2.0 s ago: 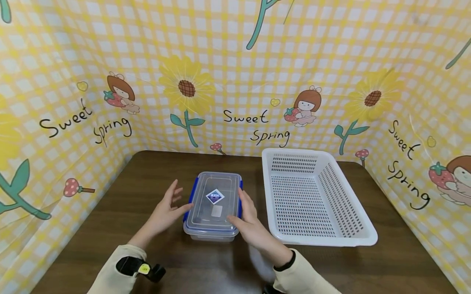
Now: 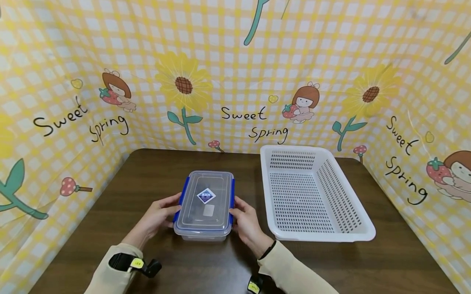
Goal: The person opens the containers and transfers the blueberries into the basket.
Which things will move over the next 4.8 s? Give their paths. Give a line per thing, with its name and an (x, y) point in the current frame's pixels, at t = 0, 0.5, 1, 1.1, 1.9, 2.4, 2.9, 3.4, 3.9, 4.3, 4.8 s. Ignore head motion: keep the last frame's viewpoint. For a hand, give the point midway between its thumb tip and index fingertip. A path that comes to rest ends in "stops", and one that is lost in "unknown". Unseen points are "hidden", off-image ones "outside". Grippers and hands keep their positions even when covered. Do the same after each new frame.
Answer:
right hand: (223, 202) (223, 202) (224, 201) (224, 201) (228, 206) (237, 205) (226, 204) stops

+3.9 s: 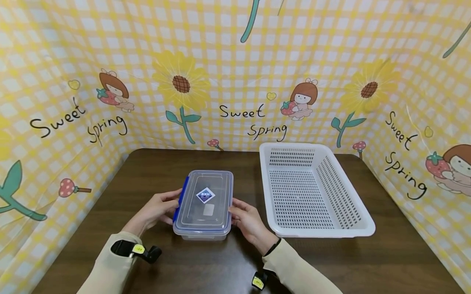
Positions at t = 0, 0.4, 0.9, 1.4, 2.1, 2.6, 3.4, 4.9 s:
clear plastic lid with blue rim and diamond label: (205, 200) (204, 200) (206, 199) (205, 201) (204, 200) (205, 201) (204, 200) (176, 192)
left hand: (175, 195) (176, 196) (171, 199) (169, 203) (174, 205) (172, 198) (175, 201) (142, 195)
right hand: (221, 203) (222, 202) (223, 203) (221, 203) (221, 203) (221, 203) (222, 203) (197, 195)

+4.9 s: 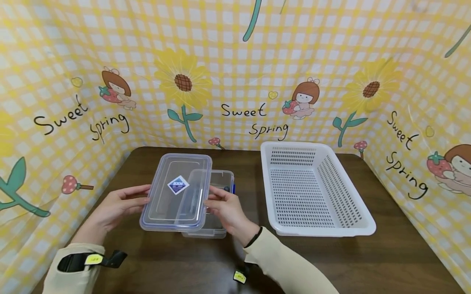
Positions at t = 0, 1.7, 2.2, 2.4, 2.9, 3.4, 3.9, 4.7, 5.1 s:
clear plastic lid with blue rim and diamond label: (177, 190) (123, 241) stops
right hand: (198, 193) (139, 242) (149, 242) (152, 241) (156, 242) (178, 197) (188, 188) (199, 207) (205, 209)

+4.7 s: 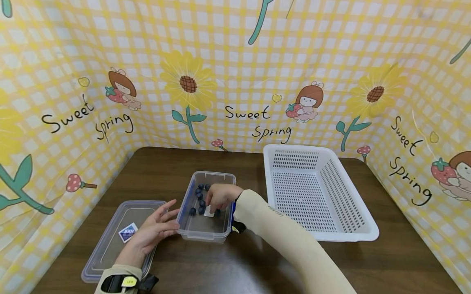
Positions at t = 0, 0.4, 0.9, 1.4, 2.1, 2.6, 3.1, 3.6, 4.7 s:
blueberry: (217, 212) (217, 212) (216, 213) (214, 211) (218, 192) (229, 176) (251, 163) (277, 163) (286, 189)
right hand: (201, 208) (207, 210) (209, 212) (206, 208) (210, 190) (221, 173) (243, 160) (268, 161) (279, 183)

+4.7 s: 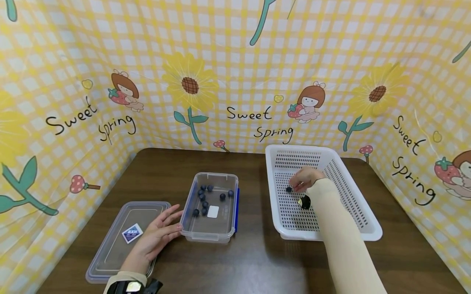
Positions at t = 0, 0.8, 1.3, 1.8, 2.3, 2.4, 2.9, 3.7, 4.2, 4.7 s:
right hand: (281, 183) (273, 162) (247, 157) (221, 175) (211, 189) (210, 190) (214, 192) (213, 194) (211, 197) (207, 192)

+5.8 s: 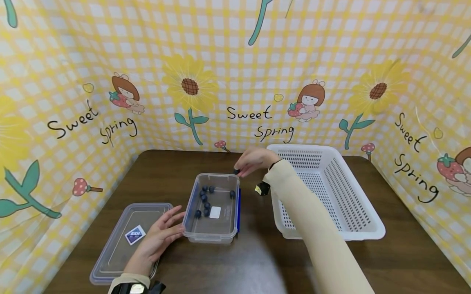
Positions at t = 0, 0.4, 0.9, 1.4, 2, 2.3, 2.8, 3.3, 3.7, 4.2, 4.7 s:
blueberry: (237, 171) (262, 162) (291, 170) (296, 179) (288, 171) stops
right hand: (229, 168) (254, 159) (282, 169) (287, 177) (284, 176) (277, 165) (252, 155) (226, 168) (220, 177) (217, 181) (216, 181)

